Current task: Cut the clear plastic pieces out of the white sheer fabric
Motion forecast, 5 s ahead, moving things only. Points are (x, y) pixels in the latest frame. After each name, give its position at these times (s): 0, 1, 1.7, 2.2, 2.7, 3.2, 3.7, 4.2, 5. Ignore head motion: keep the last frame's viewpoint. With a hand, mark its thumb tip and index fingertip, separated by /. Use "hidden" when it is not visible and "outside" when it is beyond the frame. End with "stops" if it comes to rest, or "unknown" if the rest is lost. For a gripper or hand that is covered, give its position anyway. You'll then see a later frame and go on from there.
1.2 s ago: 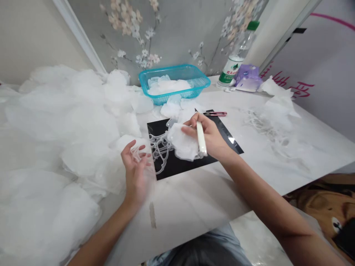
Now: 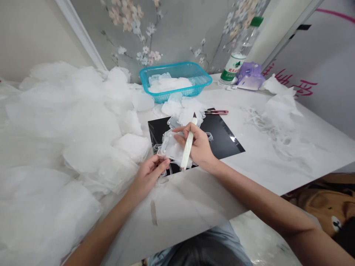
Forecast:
white craft knife: (188, 146) (236, 118) (188, 145) (190, 149) (182, 158) (244, 110) (219, 123) (186, 170) (208, 136)
tangle of white fabric trimmings: (165, 151) (183, 145) (169, 146) (167, 154) (171, 151) (180, 146) (179, 147) (174, 154) (174, 154)
clear plastic piece: (174, 146) (206, 115) hidden hidden hidden hidden hidden hidden hidden
clear plastic piece: hidden hidden (169, 157) (170, 147) (161, 141) (224, 114) (203, 115) hidden hidden
left hand: (170, 160)/(169, 165) (167, 160)/(165, 175) (157, 160)/(153, 172) (169, 159)/(167, 161) (161, 156)/(160, 159) (170, 165)/(171, 173) (172, 173)/(168, 182) (157, 155)/(160, 157) (162, 157)/(156, 151)
right hand: (176, 136)/(186, 139) (219, 104)/(217, 111) (172, 143)/(168, 135) (169, 141)/(176, 141) (165, 155)/(165, 146) (232, 102)/(229, 107) (217, 104)/(213, 111) (167, 163)/(163, 157) (193, 120)/(176, 121)

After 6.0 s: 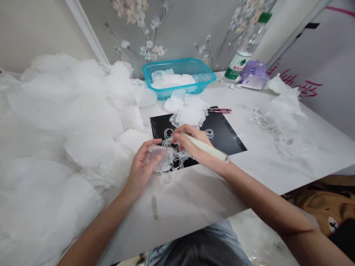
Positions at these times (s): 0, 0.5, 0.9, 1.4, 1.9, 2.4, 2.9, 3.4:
white craft knife: (203, 146) (203, 149) (217, 133) (201, 133) (192, 152) (229, 135) (205, 156) (225, 132)
tangle of white fabric trimmings: (177, 151) (177, 151) (177, 151) (177, 151) (177, 151) (178, 144) (175, 141) (183, 140)
clear plastic piece: (160, 158) (167, 167) (167, 165) (167, 165) (168, 167) (168, 167) (169, 168) (169, 162)
left hand: (164, 151)/(159, 141) (170, 159)/(171, 154) (170, 159)/(170, 149) (171, 160)/(169, 148) (171, 162)/(172, 150) (172, 161)/(169, 146) (172, 162)/(166, 143) (169, 158)/(169, 152)
right hand: (175, 136)/(175, 138) (172, 141)/(181, 139) (183, 129)/(185, 128) (176, 151)/(176, 153) (174, 155)/(173, 158) (187, 129)/(182, 129) (168, 151)/(183, 143) (195, 119)/(208, 119)

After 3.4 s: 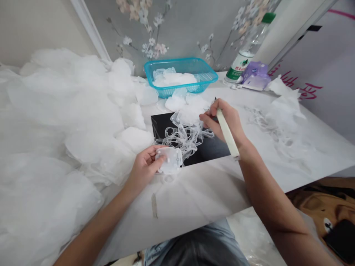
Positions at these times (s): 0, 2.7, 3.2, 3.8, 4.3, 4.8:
white craft knife: (226, 132) outside (277, 121) (193, 142) (179, 118) (220, 123)
tangle of white fabric trimmings: (184, 138) outside hidden hidden hidden hidden
pile of clear plastic pieces: (189, 112) (189, 112) (189, 112) (188, 112) (175, 101) (187, 102)
left hand: (170, 156)/(169, 150) (168, 162)/(173, 157) (167, 163)/(172, 161) (133, 169)/(114, 148) (128, 168)/(111, 149) (191, 133)/(197, 120)
right hand: (197, 118)/(210, 118) outside unknown

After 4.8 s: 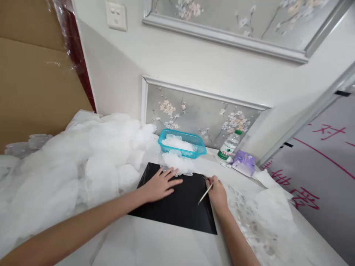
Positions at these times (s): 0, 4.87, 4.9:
white craft knife: (206, 193) outside outside
pink snips: (209, 180) (218, 185) (218, 185)
left hand: (172, 189)/(181, 179) (117, 230)/(129, 218) (124, 217)/(133, 207)

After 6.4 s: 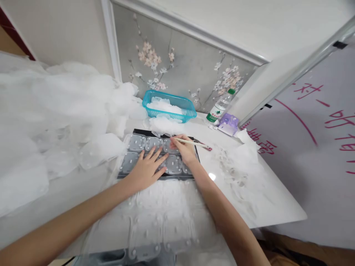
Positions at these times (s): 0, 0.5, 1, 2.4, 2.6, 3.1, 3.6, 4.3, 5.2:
white craft knife: (190, 142) (188, 145) (188, 149) (188, 142) (188, 142) (193, 142) (207, 139) (201, 138) (200, 143)
sheer fabric sheet with plastic pieces: (155, 194) (158, 184) stops
left hand: (166, 168)/(169, 155) (164, 167)/(169, 154) (165, 167)/(169, 154) (168, 177)/(171, 158) (169, 177)/(171, 158) (170, 174)/(172, 156) (187, 168)/(190, 157) stops
right hand: (173, 137)/(175, 141) (170, 150)/(175, 152) (171, 150)/(175, 153) (177, 148)/(177, 151) (174, 149)/(173, 151) (182, 150)/(182, 151) (199, 130)/(205, 142) (185, 138)/(195, 146) (191, 145)/(197, 147)

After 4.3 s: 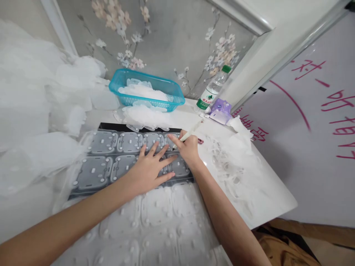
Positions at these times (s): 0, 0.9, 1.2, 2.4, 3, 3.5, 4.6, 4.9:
white craft knife: (189, 133) (188, 138) (193, 139) (188, 138) (194, 137) (194, 136) (159, 139) (150, 140)
left hand: (173, 173)/(176, 158) (174, 173)/(174, 155) (174, 173)/(173, 155) (172, 172)/(174, 154) (172, 172)/(174, 155) (172, 172)/(174, 155) (137, 179)/(140, 158) (134, 179)/(132, 156)
right hand: (168, 135)/(182, 143) (177, 143)/(185, 144) (183, 144)/(189, 144) (176, 141)/(184, 144) (185, 142)/(190, 143) (185, 142)/(190, 142) (136, 145)/(139, 148) (123, 148)/(127, 152)

